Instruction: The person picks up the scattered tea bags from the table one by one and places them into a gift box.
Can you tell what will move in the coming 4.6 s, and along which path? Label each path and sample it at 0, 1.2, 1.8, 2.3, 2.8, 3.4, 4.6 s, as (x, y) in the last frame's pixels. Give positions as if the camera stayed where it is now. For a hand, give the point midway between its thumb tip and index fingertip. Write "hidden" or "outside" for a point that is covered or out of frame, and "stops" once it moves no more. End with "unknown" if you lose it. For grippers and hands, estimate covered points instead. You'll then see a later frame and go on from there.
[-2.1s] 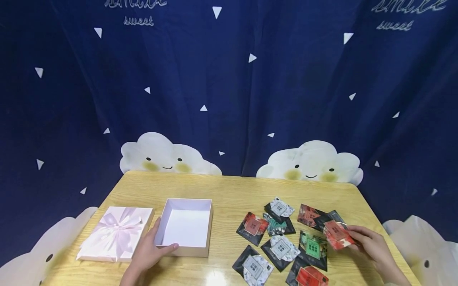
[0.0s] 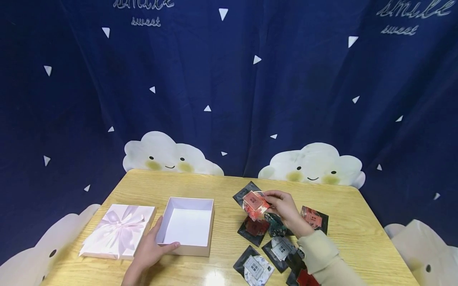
bright red and black tea bag: (253, 201) (204, 206) (189, 222) (189, 227) stops
right hand: (266, 195) (218, 200) (204, 210) (213, 209) (232, 205) (256, 204) (287, 207)

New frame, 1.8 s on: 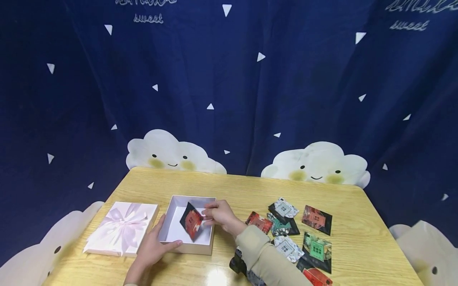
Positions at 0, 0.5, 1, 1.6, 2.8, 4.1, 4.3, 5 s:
right hand: (206, 209) (216, 207) (234, 204) (259, 203) (290, 206) (296, 207) (296, 205) (297, 201)

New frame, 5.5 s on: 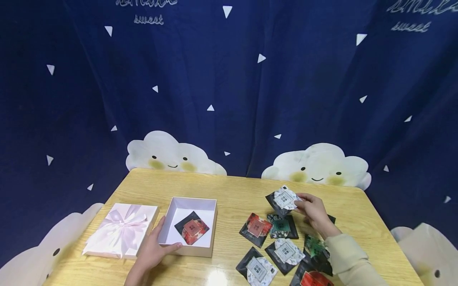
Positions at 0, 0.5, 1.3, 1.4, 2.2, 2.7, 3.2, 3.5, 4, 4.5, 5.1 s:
white and black tea bag: (283, 201) (275, 196) (248, 195) (244, 196) (219, 204) (202, 209) (195, 216) (193, 218) (189, 228) stops
right hand: (296, 196) (290, 192) (262, 191) (259, 192) (234, 198) (217, 202) (207, 205) (204, 208) (207, 209) (217, 206) (232, 207)

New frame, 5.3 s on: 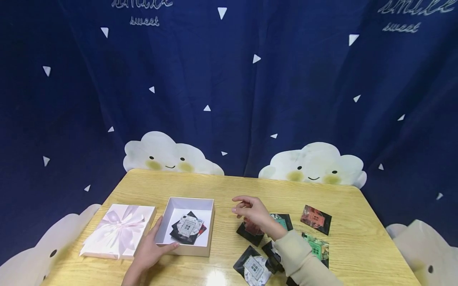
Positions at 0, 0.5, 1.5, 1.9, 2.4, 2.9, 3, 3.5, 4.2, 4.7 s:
right hand: (235, 205) (252, 204) (294, 203) (307, 207) (319, 212) (322, 216) (323, 217) (326, 216) (329, 212) (325, 207)

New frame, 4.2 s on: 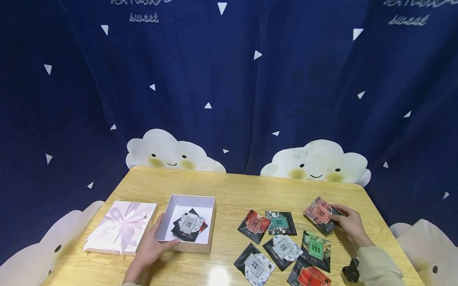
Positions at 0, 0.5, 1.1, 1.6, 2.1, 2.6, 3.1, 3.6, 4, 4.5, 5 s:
dark red and black tea bag: (322, 214) (317, 212) (302, 210) (287, 207) (272, 204) (255, 199) (234, 198) (213, 203) (200, 211) (188, 223) (186, 224)
right hand: (332, 210) (327, 205) (311, 203) (296, 201) (280, 198) (264, 194) (243, 192) (222, 197) (210, 203) (202, 209) (211, 211)

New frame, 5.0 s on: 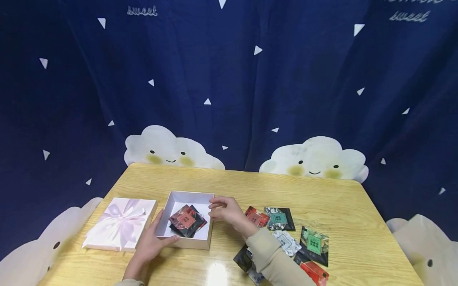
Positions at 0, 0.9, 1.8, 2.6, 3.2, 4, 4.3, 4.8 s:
light green and black tea bag: (314, 245) (314, 245) (314, 245) (314, 245) (314, 245) (314, 244) (315, 242) (323, 233)
right hand: (211, 208) (236, 207) (268, 207) (299, 217) (312, 233) (314, 238) (317, 233) (330, 220)

